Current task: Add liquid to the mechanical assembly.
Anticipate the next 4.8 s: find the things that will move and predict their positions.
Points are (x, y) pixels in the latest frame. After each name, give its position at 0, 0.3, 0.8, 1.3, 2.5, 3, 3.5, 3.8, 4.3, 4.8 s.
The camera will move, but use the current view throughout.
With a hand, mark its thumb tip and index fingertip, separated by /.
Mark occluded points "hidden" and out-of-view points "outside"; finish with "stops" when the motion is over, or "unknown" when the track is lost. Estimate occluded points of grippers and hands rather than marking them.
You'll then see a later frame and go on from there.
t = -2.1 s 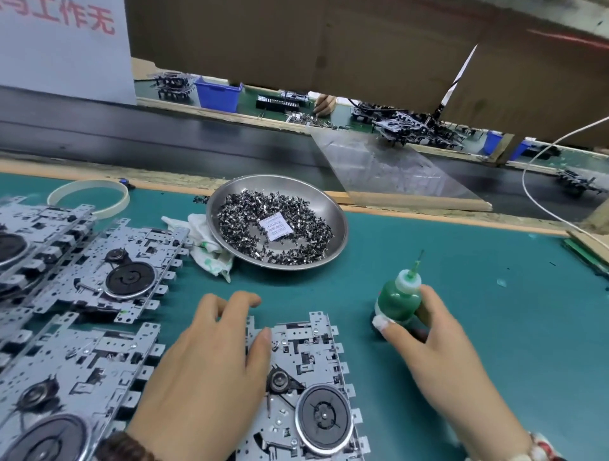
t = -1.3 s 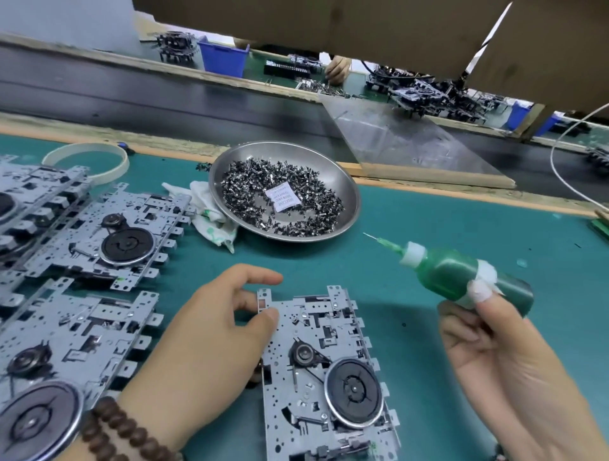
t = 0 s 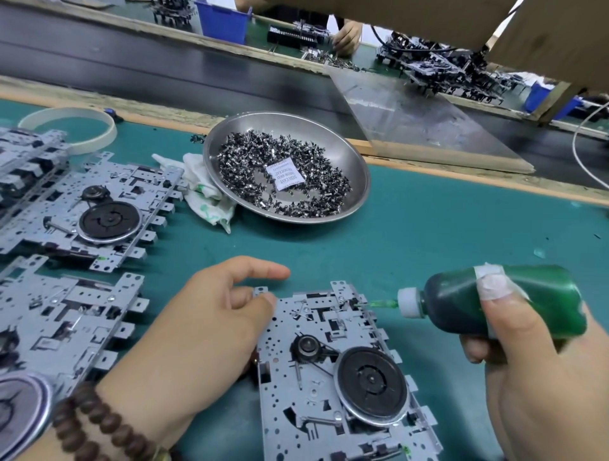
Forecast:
green squeeze bottle with needle tip: (490, 301) (490, 300) (490, 301) (492, 300) (497, 302) (494, 296) (457, 302) (436, 312) (419, 314) (415, 328)
left hand: (270, 282)/(294, 260) (272, 279)/(296, 260) (274, 281)/(296, 267) (273, 280)/(296, 264) (271, 280)/(293, 261) (275, 276)/(294, 255) (282, 290)/(296, 256) stops
right hand: (526, 287)/(464, 278) (529, 288)/(464, 280) (520, 286)/(464, 276) (528, 285)/(467, 277) (527, 279)/(476, 269) (502, 274)/(502, 301) (475, 292)/(453, 292) (470, 310)/(422, 300) (403, 331)/(388, 296) (421, 349)/(378, 293)

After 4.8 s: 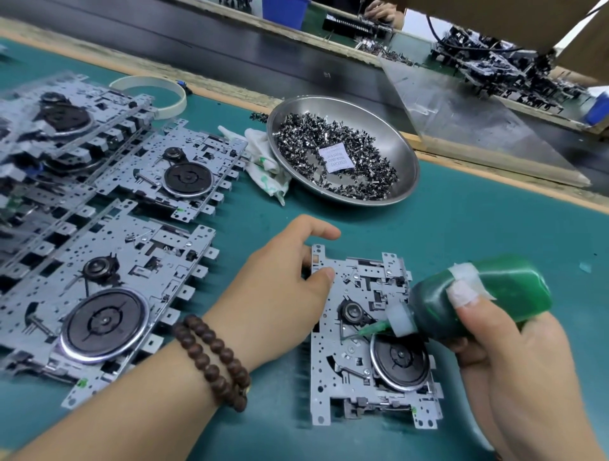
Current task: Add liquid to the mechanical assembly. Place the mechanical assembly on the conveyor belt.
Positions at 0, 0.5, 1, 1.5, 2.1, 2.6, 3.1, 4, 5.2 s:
green squeeze bottle with needle tip: (471, 298) (471, 299) (474, 301) (481, 303) (537, 274) (491, 259) (463, 279) (443, 291) (443, 291)
metal cassette mechanism with flywheel: (371, 337) (371, 337) (371, 337) (370, 337) (366, 335) (364, 329) (354, 315) (442, 153) (475, 112)
left hand: (331, 259)/(346, 230) (331, 258)/(345, 230) (330, 258)/(345, 229) (329, 258)/(343, 230) (332, 258)/(346, 229) (341, 307)/(322, 241) (320, 309)/(321, 254) (412, 126)/(409, 66) (461, 112)/(459, 92)
right hand: (484, 308)/(431, 269) (475, 306)/(434, 264) (487, 315)/(441, 266) (495, 313)/(444, 266) outside/(513, 256) (483, 285)/(462, 256) (418, 291)/(455, 275) (549, 164)/(512, 156) (507, 115)/(523, 109)

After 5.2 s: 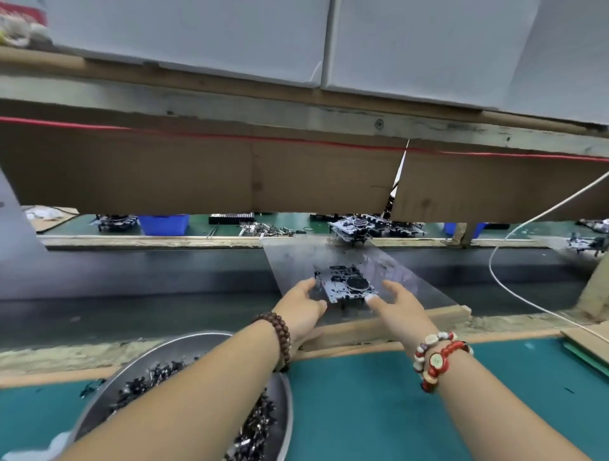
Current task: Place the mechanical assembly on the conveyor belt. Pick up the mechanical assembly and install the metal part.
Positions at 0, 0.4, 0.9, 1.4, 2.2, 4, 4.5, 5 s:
left hand: (322, 305)/(317, 280) (174, 374)/(211, 348) outside outside outside/(59, 379) outside outside outside
right hand: (365, 292)/(379, 275) (373, 447)/(344, 438) outside outside outside unknown

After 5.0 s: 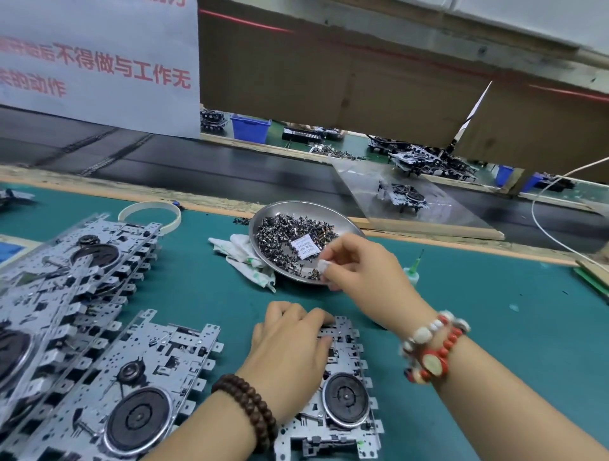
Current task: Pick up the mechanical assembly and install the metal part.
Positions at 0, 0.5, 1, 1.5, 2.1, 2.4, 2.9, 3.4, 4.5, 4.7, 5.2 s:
metal cassette mechanism with flywheel: (330, 388) (329, 391) (334, 392) (333, 390) (333, 391) (331, 392) (331, 392) (331, 393) (333, 394) (340, 393) (344, 395)
small metal part: (321, 262) (348, 322) (353, 326) (353, 326) (354, 329) (351, 329) (347, 336) (347, 335) (347, 336) (348, 336) hidden
left hand: (331, 317)/(335, 298) (328, 295)/(337, 295) (354, 313)/(351, 322) (350, 314)/(345, 326) (356, 322)/(353, 325) (353, 321)/(351, 329) (341, 314)/(351, 321) (343, 316)/(346, 322) (344, 320)/(342, 328) (342, 320)/(341, 327) (343, 331)/(361, 335)
right hand: (317, 264)/(320, 264) (346, 325)/(347, 320) (352, 325)/(357, 326) (358, 326)/(353, 324) (350, 337)/(355, 333) (347, 332)/(349, 335) (346, 338)/(350, 341) (347, 336)/(350, 338) (346, 338)/(347, 337) (346, 337)/(346, 334) (347, 338)/(350, 331)

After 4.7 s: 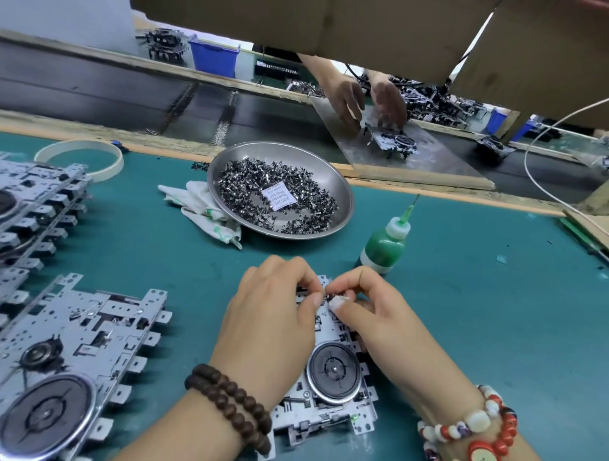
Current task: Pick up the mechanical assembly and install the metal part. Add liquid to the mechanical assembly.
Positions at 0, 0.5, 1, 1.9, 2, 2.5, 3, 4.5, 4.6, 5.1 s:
green squeeze bottle with needle tip: (382, 249) (382, 249) (382, 249) (381, 250) (379, 251) (435, 246) (439, 259) (430, 268) stops
metal cassette mechanism with flywheel: (316, 363) (321, 365) (318, 368) (316, 367) (313, 362) (310, 359) (314, 347) stops
left hand: (320, 279)/(319, 288) (321, 291)/(342, 296) (319, 292)/(336, 303) (316, 286)/(341, 278) (299, 278)/(310, 243) (275, 316)/(261, 280) (279, 305)/(281, 282) stops
right hand: (324, 298)/(324, 295) (326, 299)/(329, 291) (330, 298)/(341, 294) (358, 264)/(368, 237) (358, 263)/(363, 249) (433, 253)/(434, 236) (432, 256)/(426, 251) (427, 264)/(420, 255) stops

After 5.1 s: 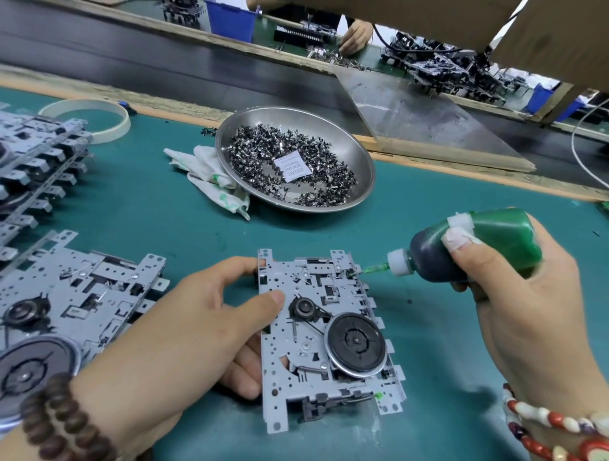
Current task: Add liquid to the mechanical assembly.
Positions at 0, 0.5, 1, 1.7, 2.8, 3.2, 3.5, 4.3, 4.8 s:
green squeeze bottle with needle tip: (468, 247) (470, 247) (469, 246) (471, 246) (474, 245) (502, 233) (476, 234) (470, 249) (430, 248)
left hand: (281, 280)/(285, 255) (281, 279)/(287, 255) (281, 279)/(285, 255) (279, 280)/(286, 255) (280, 282)/(286, 258) (285, 284)/(288, 253) (294, 302)/(292, 260) (278, 321)/(280, 247) (289, 311)/(283, 238)
right hand: (458, 241)/(449, 230) (461, 240)/(452, 232) (456, 238)/(445, 236) (460, 235)/(452, 235) (466, 235)/(454, 236) (504, 218)/(505, 223) (479, 218)/(465, 217) (464, 233)/(462, 227) (466, 237)/(402, 221)

